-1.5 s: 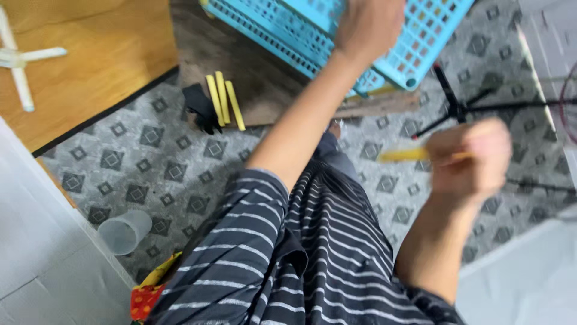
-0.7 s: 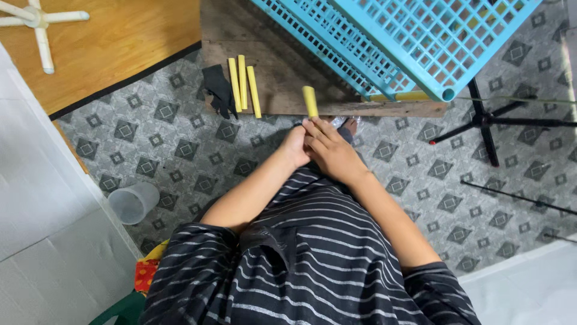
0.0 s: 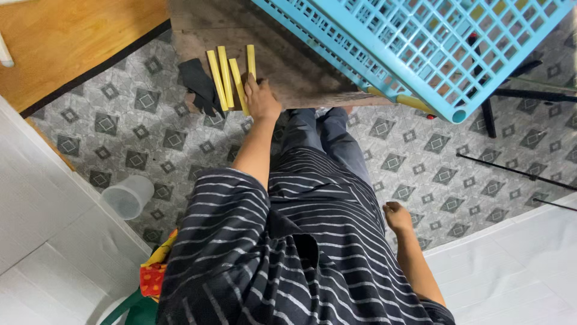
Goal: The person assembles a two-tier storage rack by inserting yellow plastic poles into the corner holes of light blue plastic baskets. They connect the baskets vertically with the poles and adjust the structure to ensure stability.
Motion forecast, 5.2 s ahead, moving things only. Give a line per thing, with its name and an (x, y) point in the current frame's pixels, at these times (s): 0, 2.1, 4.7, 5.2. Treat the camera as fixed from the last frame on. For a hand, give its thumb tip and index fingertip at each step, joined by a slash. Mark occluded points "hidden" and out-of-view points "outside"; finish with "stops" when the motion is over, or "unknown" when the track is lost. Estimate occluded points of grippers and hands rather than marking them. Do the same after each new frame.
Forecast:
left hand: (273, 94)/(259, 78) outside outside outside
right hand: (381, 201)/(385, 198) (423, 123)/(429, 115) outside unknown

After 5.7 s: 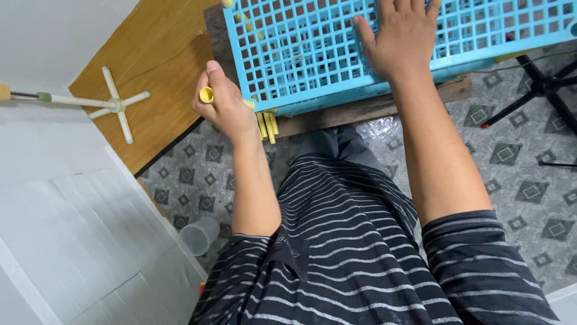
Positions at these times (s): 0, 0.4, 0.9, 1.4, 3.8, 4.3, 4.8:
yellow plastic pole: (224, 99) (222, 102) (225, 102) (226, 100) (220, 92) (204, 109) (196, 117)
left hand: (214, 64)/(225, 95) (236, 84)/(233, 106) (215, 63)/(233, 96) (247, 88)/(242, 111) (230, 87)/(232, 110) (181, 90)/(202, 112) (207, 115)/(202, 104)

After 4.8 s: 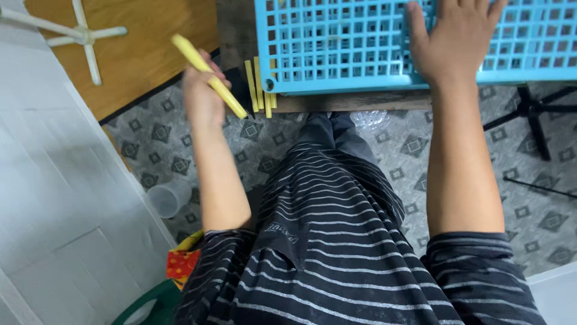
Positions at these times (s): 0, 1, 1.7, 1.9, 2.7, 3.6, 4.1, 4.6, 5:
light blue plastic basket rack: (415, 41) (415, 41) (415, 41) (415, 41) (415, 41) (415, 41) (430, 5) (424, 14) (427, 15)
yellow plastic pole: (209, 77) (263, 66) (266, 98) (266, 98) (266, 98) (266, 98) hidden hidden hidden
left hand: (210, 73)/(205, 58) (289, 99)/(282, 88) (252, 133)/(253, 130) (207, 91)/(206, 86) (342, 22)/outside outside outside outside outside

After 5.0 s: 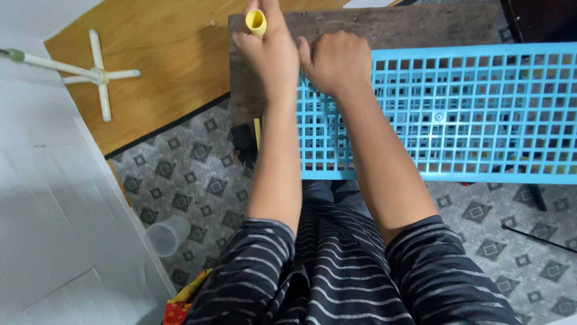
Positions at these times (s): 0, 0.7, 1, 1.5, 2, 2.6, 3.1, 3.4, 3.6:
yellow plastic pole: (264, 36) (276, 31) (270, 37) (273, 37) (274, 32) (271, 37) (277, 31) (251, 32) (249, 20)
left hand: outside/(276, 18) (298, 8)/(288, 42) outside/(287, 27) (296, 22)/(287, 44) (296, 16)/(287, 37) (286, 3)/(287, 34) (287, 26)/(283, 15) (273, 17)/(258, 21) (261, 6)/(249, 3)

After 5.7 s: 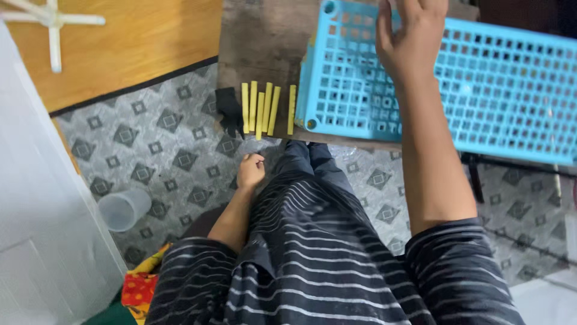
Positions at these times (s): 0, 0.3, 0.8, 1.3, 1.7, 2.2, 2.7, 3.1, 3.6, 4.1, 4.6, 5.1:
light blue plastic basket rack: (451, 86) (471, 112) (471, 112) (471, 112) (471, 112) (471, 112) (471, 112) (481, 119) (506, 116) (460, 119) (470, 144) (485, 132)
left hand: (260, 160)/(262, 157) (267, 156)/(268, 153) (298, 164)/(298, 149) (299, 150)/(297, 132) (307, 133)/(298, 128) (300, 144)/(293, 141) (311, 146)/(302, 143) (316, 140)/(309, 131) (304, 152)/(301, 139) (286, 105)/(283, 87) (362, 107)/(350, 71) (336, 43)/(344, 12)
right hand: (400, 19)/outside (443, 152)/(449, 142) (413, 250)/(416, 244) (415, 257)/(419, 250) (415, 236)/(416, 227) (416, 212)/(415, 204) (449, 188)/(425, 181) (473, 176)/(452, 169) (521, 167)/(488, 147) (492, 159)/(477, 147) (510, 184)/(505, 169) (553, 212)/(503, 196)

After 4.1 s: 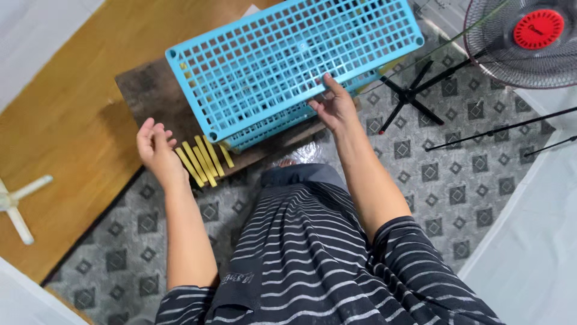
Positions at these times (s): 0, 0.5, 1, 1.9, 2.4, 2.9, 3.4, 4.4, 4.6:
light blue plastic basket rack: (298, 68) (308, 76) (310, 63) (321, 62) (313, 68) (310, 48) (317, 63) (322, 68) (324, 66)
left hand: (165, 130)/(158, 121) (200, 97)/(180, 83) (159, 73)/(156, 55) (265, 79)/(269, 36) (276, 83)/(281, 39) (258, 61)/(255, 20) (282, 101)/(323, 57) (329, 104)/(357, 51) (334, 105)/(354, 53)
right hand: (328, 75)/(320, 75) (332, 79)/(327, 73) (338, 71)/(314, 86) (340, 65)/(319, 68) (340, 66)/(320, 70) (425, 91)/(445, 78) (368, 136)/(349, 145) (339, 149)/(337, 138) (358, 140)/(359, 129)

